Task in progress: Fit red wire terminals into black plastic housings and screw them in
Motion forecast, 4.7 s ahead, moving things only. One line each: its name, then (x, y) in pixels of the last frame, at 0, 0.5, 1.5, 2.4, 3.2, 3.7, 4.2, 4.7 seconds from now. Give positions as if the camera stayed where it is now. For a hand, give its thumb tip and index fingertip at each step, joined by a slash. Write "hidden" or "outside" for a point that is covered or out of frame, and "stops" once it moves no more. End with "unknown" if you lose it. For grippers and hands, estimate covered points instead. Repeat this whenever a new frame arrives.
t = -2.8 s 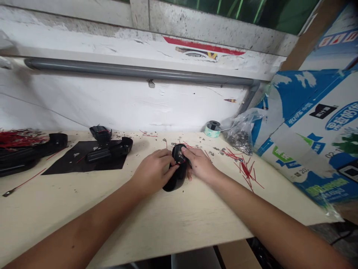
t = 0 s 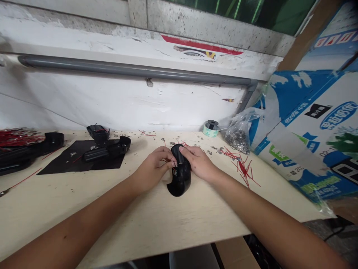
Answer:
left hand: (175, 162)/(177, 165) (174, 159)/(176, 163) (173, 160)/(178, 165) (171, 162)/(177, 166) (176, 157)/(177, 158) (178, 161)/(179, 163) (180, 168)/(180, 162) (183, 168)/(181, 162)
right hand: (179, 148)/(181, 161) (180, 146)/(178, 158) (180, 146)/(180, 157) (180, 146)/(182, 158) (182, 143)/(177, 151) (179, 146)/(176, 158) (176, 149)/(181, 162) (177, 148)/(179, 160)

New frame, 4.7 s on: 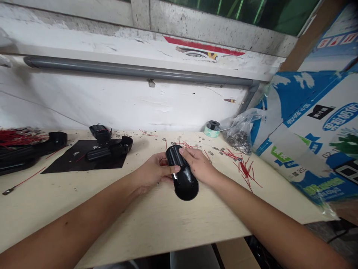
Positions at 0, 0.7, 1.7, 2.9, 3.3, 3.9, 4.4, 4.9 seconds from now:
black plastic housing: (182, 173) (181, 166) (175, 162) (176, 169) (176, 166) (170, 164) (171, 163) (172, 166)
green-handled screwdriver: hidden hidden hidden hidden (205, 142) (194, 151) (195, 149) (188, 158)
left hand: (185, 168)/(182, 162) (177, 158)/(179, 161) (174, 156)/(176, 155) (177, 163)/(178, 161) (177, 161)/(175, 159) (171, 157)/(168, 154) (167, 155)/(164, 145) (177, 161)/(177, 155)
right hand: (179, 148)/(180, 161) (182, 145)/(180, 147) (185, 162)/(176, 166) (176, 162)/(176, 153) (195, 143)/(193, 142) (187, 154)/(187, 154) (186, 148)/(187, 152) (180, 146)/(180, 149)

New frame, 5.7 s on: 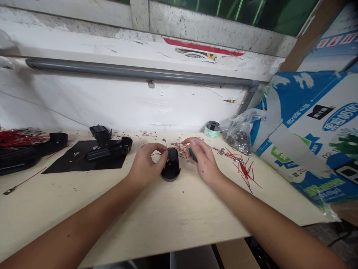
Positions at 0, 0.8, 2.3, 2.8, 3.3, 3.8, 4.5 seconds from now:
green-handled screwdriver: (192, 154) (192, 152) (182, 154) (181, 157) (181, 157) (188, 149) (190, 154)
short red wire with terminal: (169, 149) (155, 140) (177, 152) (174, 161) (170, 160) (170, 144) (167, 153)
left hand: (168, 152)/(168, 152) (161, 140)/(159, 141) (174, 160)/(175, 168) (175, 162)/(176, 169) (176, 163)/(177, 168) (174, 156)/(168, 145) (171, 154)/(169, 156)
right hand: (187, 142)/(182, 146) (186, 153)/(182, 149) (176, 152)/(178, 156) (174, 156)/(177, 165) (175, 156)/(176, 163) (182, 145)/(181, 153) (180, 152)/(183, 160)

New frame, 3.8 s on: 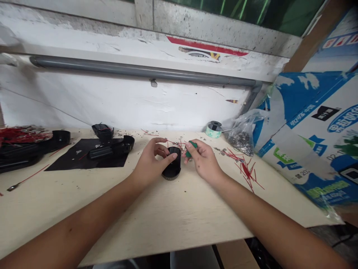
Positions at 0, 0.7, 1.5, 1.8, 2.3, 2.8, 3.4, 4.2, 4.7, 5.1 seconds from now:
green-handled screwdriver: (191, 149) (192, 154) (188, 158) (188, 159) (188, 157) stops
short red wire with terminal: (173, 143) (170, 153) (173, 156) hidden hidden hidden (174, 155) (174, 156) (174, 152) (175, 149)
left hand: (176, 155)/(170, 144) (174, 153)/(171, 155) (173, 155)/(174, 157) (174, 156)/(175, 159) (174, 158)/(175, 160) (174, 156)/(174, 156) (174, 156)/(174, 159) (173, 156)/(174, 159) (173, 157)/(174, 162) (171, 152)/(171, 151)
right hand: (184, 144)/(184, 152) (182, 151)/(185, 159) (179, 155)/(184, 162) (178, 156)/(184, 163) (177, 155)/(183, 162) (177, 153)/(183, 162) (177, 152)/(184, 162) (179, 153)/(184, 162) (178, 153)/(184, 163) (179, 149)/(182, 159)

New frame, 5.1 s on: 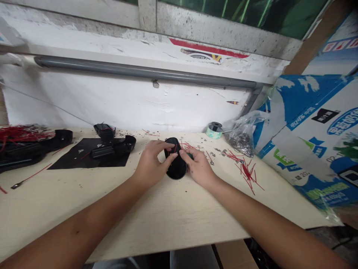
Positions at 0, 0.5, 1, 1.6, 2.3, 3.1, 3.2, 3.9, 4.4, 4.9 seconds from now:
black plastic housing: (175, 159) (176, 155) (182, 148) (182, 149) (182, 149) (179, 149) (179, 149) (180, 151) (173, 157) (173, 159)
green-handled screwdriver: (190, 156) (192, 154) (198, 151) (197, 151) (197, 151) (194, 152) (194, 152) (195, 153) (187, 161) (186, 160)
short red wire with terminal: (176, 149) (179, 148) (185, 142) hidden hidden hidden hidden (185, 143) (180, 149) (180, 150)
left hand: (173, 152)/(173, 151) (176, 150)/(176, 151) (175, 152)/(169, 154) (177, 157)/(183, 152) (183, 164)/(183, 156) (183, 167)/(182, 157) (183, 167)/(182, 155) (171, 148)/(168, 146) (177, 151)/(179, 151) (177, 154)/(178, 150)
right hand: (180, 149)/(183, 159) (182, 147)/(185, 157) (188, 143)/(188, 152) (188, 144)/(188, 152) (189, 144)/(188, 152) (186, 145)/(186, 153) (185, 146)/(186, 153) (186, 144)/(186, 154) (185, 149)/(183, 152) (181, 150)/(182, 151)

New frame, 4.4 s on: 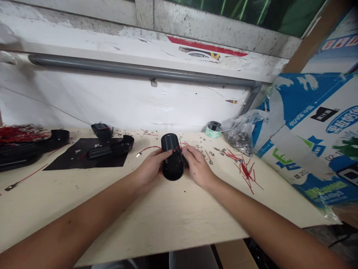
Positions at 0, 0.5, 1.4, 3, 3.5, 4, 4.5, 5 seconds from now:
black plastic housing: (111, 149) (111, 149) (111, 149) (111, 149) (113, 147) (129, 153) (116, 144) (106, 149)
green-handled screwdriver: (185, 161) (185, 160) (182, 166) hidden hidden hidden (174, 168) (183, 166)
short red wire with terminal: (178, 149) (178, 150) (178, 156) hidden hidden hidden hidden hidden
left hand: (175, 151)/(177, 151) (175, 154)/(176, 150) (178, 158)/(178, 153) (153, 139)/(152, 127) (132, 148)/(129, 129) (145, 145)/(142, 132) (135, 141)/(131, 126) (66, 126)/(62, 125)
right hand: (183, 149)/(182, 152) (180, 150)/(181, 151) (177, 156)/(180, 159) unknown

